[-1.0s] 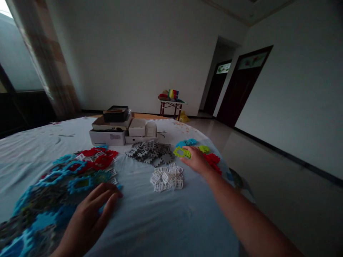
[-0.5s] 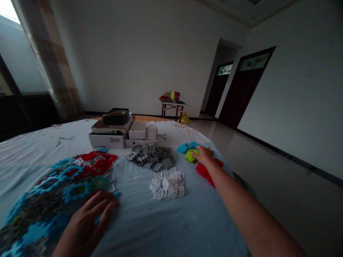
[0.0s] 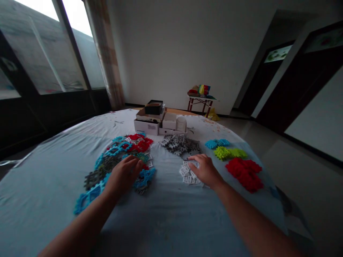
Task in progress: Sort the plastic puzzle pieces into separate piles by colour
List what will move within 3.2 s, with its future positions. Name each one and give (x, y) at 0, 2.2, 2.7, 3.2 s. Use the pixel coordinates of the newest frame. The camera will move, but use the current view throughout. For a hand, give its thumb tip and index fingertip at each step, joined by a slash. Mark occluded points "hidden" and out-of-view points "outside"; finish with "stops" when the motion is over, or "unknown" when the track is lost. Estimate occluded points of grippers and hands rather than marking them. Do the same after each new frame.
right hand: (190, 164)/(189, 160) (224, 139)/(218, 138) (216, 140)/(213, 138) (217, 142)/(215, 141)

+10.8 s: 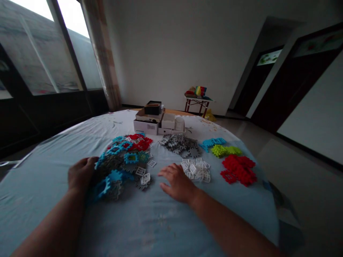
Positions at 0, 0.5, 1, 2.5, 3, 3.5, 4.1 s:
blue puzzle piece: hidden hidden (159, 160) (203, 135) (207, 142) (207, 141) hidden
right hand: (161, 185)/(158, 175) (149, 192)/(147, 176) (163, 175)/(155, 171) (205, 139)/(203, 136) (212, 140)/(210, 138) (183, 148)/(180, 146) (165, 154)/(161, 154)

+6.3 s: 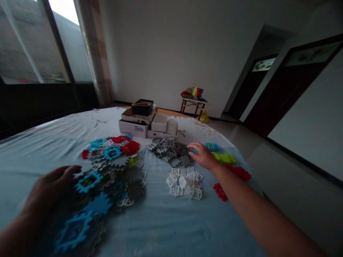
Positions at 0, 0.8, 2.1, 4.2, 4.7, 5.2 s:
grey solid puzzle piece: (135, 190) (141, 167) (166, 145) stops
right hand: (190, 153)/(186, 148) (145, 178)/(142, 175) (156, 216)/(151, 213) (156, 216)/(148, 215) (155, 220)/(149, 217) (156, 225)/(151, 222)

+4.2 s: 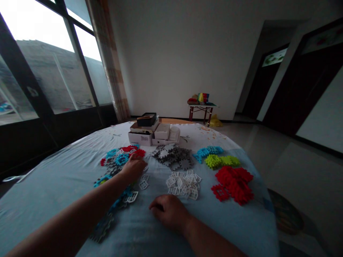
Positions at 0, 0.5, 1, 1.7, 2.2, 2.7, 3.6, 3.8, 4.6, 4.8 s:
white window insert piece: (143, 184) (143, 184) (143, 184) (143, 184) (143, 184) (143, 184) (157, 177) (160, 175) hidden hidden
right hand: (154, 211)/(149, 210) (153, 214)/(149, 212) (153, 218)/(150, 216) (153, 218)/(150, 215) (154, 218)/(150, 216) (154, 218)/(150, 216) (153, 219)/(150, 216) (154, 219)/(151, 216) (151, 226)/(147, 222) (151, 225)/(147, 222)

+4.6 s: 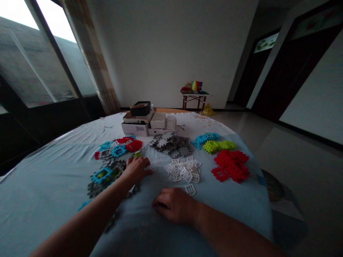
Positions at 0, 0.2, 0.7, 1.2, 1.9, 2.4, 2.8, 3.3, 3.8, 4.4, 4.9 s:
white lattice piece: (132, 188) (132, 188) (132, 188) (132, 188) (129, 180) (161, 165) hidden hidden hidden hidden hidden
grey square frame piece: hidden hidden hidden hidden (130, 191) (130, 191) (130, 191) (130, 191) (138, 204) (131, 200) hidden
left hand: (153, 171)/(149, 168) (150, 169)/(146, 169) (161, 165)/(159, 159) (129, 193)/(129, 190) (124, 183)/(127, 184) (158, 163)/(161, 165) (126, 168)/(128, 165) (128, 197)/(126, 195) (135, 164)/(132, 169) (134, 216)/(137, 196) (142, 149)/(137, 154)
right hand: (157, 211)/(152, 208) (156, 211)/(152, 208) (157, 211)/(154, 209) (154, 213)/(150, 211) (143, 231)/(138, 223) (144, 227)/(140, 223) (145, 228)/(140, 225) (144, 227)/(139, 224) (149, 205)/(146, 205) (149, 209)/(145, 210) (149, 205)/(145, 206)

